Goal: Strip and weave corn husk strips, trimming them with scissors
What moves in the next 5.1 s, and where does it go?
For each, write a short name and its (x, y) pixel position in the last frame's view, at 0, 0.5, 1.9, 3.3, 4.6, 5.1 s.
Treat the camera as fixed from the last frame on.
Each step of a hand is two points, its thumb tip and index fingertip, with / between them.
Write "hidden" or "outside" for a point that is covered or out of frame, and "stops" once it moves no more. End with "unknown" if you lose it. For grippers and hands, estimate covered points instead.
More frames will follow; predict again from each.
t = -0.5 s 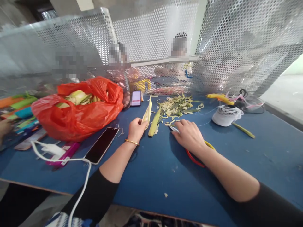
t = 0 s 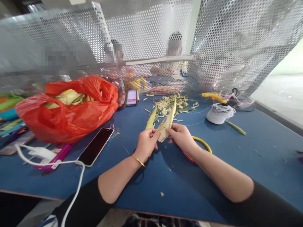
pale corn husk: (167, 123) (178, 116) (180, 118) (193, 104) (159, 122) (161, 121)
left hand: (164, 131)/(161, 136) (160, 115)/(162, 118) (173, 125)/(173, 126) (137, 98)/(141, 98) (161, 118)/(157, 127) (166, 122)/(163, 130)
right hand: (164, 130)/(165, 132) (177, 119)/(178, 121) (179, 115)/(184, 123) (187, 107)/(190, 114) (163, 126)/(166, 132) (167, 123)/(170, 131)

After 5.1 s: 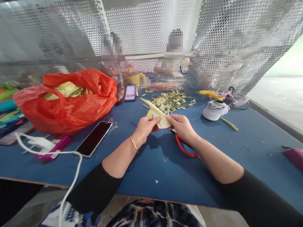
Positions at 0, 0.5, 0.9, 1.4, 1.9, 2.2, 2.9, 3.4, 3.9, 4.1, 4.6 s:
pale corn husk: (159, 115) (161, 118) (156, 112) (162, 113) (159, 113) (158, 113) (176, 114) (170, 116) (164, 116) (166, 115) (169, 115)
pale corn husk strip: hidden hidden hidden hidden hidden hidden (163, 114) (160, 121) (158, 129) (157, 132) (157, 132)
left hand: (163, 117)/(160, 123) (163, 120)/(161, 121) (164, 119)/(159, 121) (160, 122)/(159, 123) (158, 122)/(157, 123) (159, 121)/(157, 122) (159, 117)/(162, 121) (170, 128)/(167, 128) (159, 122)/(161, 125) (160, 119)/(160, 123) (153, 115)/(155, 118)
right hand: (163, 117)/(167, 125) (158, 120)/(165, 128) (161, 119)/(168, 127) (185, 103)/(189, 110) (225, 93)/(221, 99) (210, 94)/(204, 103) (169, 111)/(175, 116) (166, 116)/(170, 117) (166, 123)/(168, 122) (167, 122)/(169, 121) (168, 121)/(172, 121)

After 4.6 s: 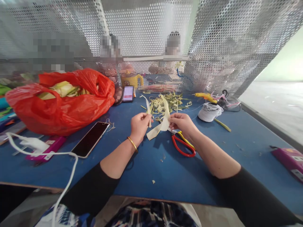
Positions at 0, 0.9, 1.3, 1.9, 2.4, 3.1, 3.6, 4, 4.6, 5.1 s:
pale corn husk: (166, 115) (156, 120) (151, 116) (161, 117) (159, 118) (135, 112) (138, 122) (143, 117) (137, 115) (152, 116)
pale corn husk strip: (155, 131) (155, 131) (155, 131) (155, 131) (155, 131) (160, 135) (162, 113) (164, 126) (154, 124) (162, 141)
thin corn husk sliver: (147, 106) (231, 97) (215, 119) stops
left hand: (151, 116)/(152, 119) (160, 136)/(157, 132) (149, 119)/(152, 120) (156, 113)/(152, 116) (153, 112)/(149, 113) (131, 105)/(133, 105) (143, 113)/(141, 111) (160, 112)/(154, 116) (149, 111)/(146, 114) (162, 120)/(160, 125)
right hand: (165, 121)/(169, 122) (237, 100)/(232, 97) (207, 101)/(207, 94) (168, 118)/(173, 123) (163, 119)/(168, 126) (162, 129)/(165, 132) (169, 118)/(168, 120) (161, 121)/(165, 121) (159, 122)/(168, 130) (160, 120)/(164, 123)

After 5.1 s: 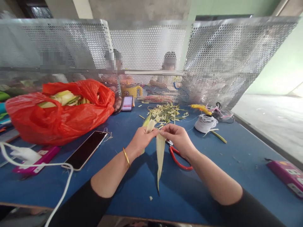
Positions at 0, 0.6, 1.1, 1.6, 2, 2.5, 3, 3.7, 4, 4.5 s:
pale corn husk: (150, 127) (152, 127) (151, 127) (150, 126) (153, 128) (151, 128) (150, 127) (148, 126) (146, 126) (144, 125)
pale corn husk strip: (160, 153) (159, 154) (157, 152) (153, 150) (153, 149) (154, 148) (154, 145) (154, 142) stops
left hand: (160, 130)/(158, 136) (159, 131)/(157, 137) (162, 131)/(159, 135) (160, 129)/(158, 134) (159, 130)/(159, 134) (155, 129)/(155, 135) (155, 128)/(155, 134) (154, 127)/(152, 133) (153, 126)/(152, 131) (152, 125)/(150, 132)
right hand: (158, 131)/(162, 133) (157, 133)/(162, 136) (158, 130)/(162, 133) (155, 133)/(161, 135) (158, 131)/(164, 135) (152, 134)/(159, 137) (156, 133)/(161, 137) (154, 135)/(159, 139) (147, 141)/(154, 140) (148, 140)/(155, 141)

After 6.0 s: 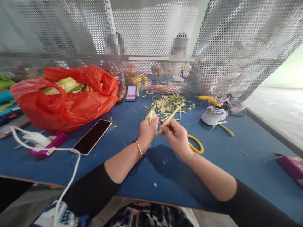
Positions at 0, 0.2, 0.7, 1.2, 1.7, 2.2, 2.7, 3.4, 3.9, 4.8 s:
pale corn husk: (152, 117) (154, 119) (145, 121) (156, 118) (167, 125) (171, 126) (186, 119) (170, 141) (168, 141) (166, 144)
pale corn husk strip: (168, 120) (166, 117) (183, 122) (166, 115) (171, 132) (186, 149) (212, 108) (181, 121) (180, 122) (186, 118)
left hand: (160, 117)/(158, 123) (162, 117)/(160, 124) (150, 111)/(150, 118) (170, 118)/(165, 124) (181, 129)/(177, 136) (177, 125)/(177, 132) (177, 140)/(175, 142) (169, 119)/(167, 124) (169, 121)/(167, 124) (167, 123)/(167, 127)
right hand: (161, 126)/(164, 132) (158, 128)/(161, 133) (176, 122)/(174, 129) (158, 129)/(165, 138) (177, 112)/(174, 116) (166, 118)/(171, 128) (200, 101)/(200, 108) (168, 122)/(170, 123) (167, 122)/(169, 124) (178, 115)/(177, 120)

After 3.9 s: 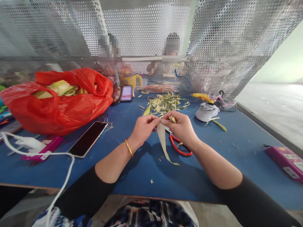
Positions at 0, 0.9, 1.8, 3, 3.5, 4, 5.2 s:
pale corn husk: (162, 139) (160, 141) (162, 139) (162, 143) (156, 141) (154, 130) (160, 127)
pale corn husk strip: (173, 120) (179, 116) (172, 120) (169, 122) (166, 127) (164, 129) (171, 123)
left hand: (162, 119)/(161, 122) (161, 121)/(161, 125) (161, 121)/(161, 124) (161, 118)/(160, 125) (156, 120)/(157, 124) (155, 117)/(156, 123) (160, 121)/(160, 124)
right hand: (161, 120)/(163, 122) (171, 113)/(171, 118) (157, 120)/(164, 124) (161, 120)/(163, 124) (156, 124)/(159, 127) (155, 128)/(157, 129) (162, 120)/(164, 124)

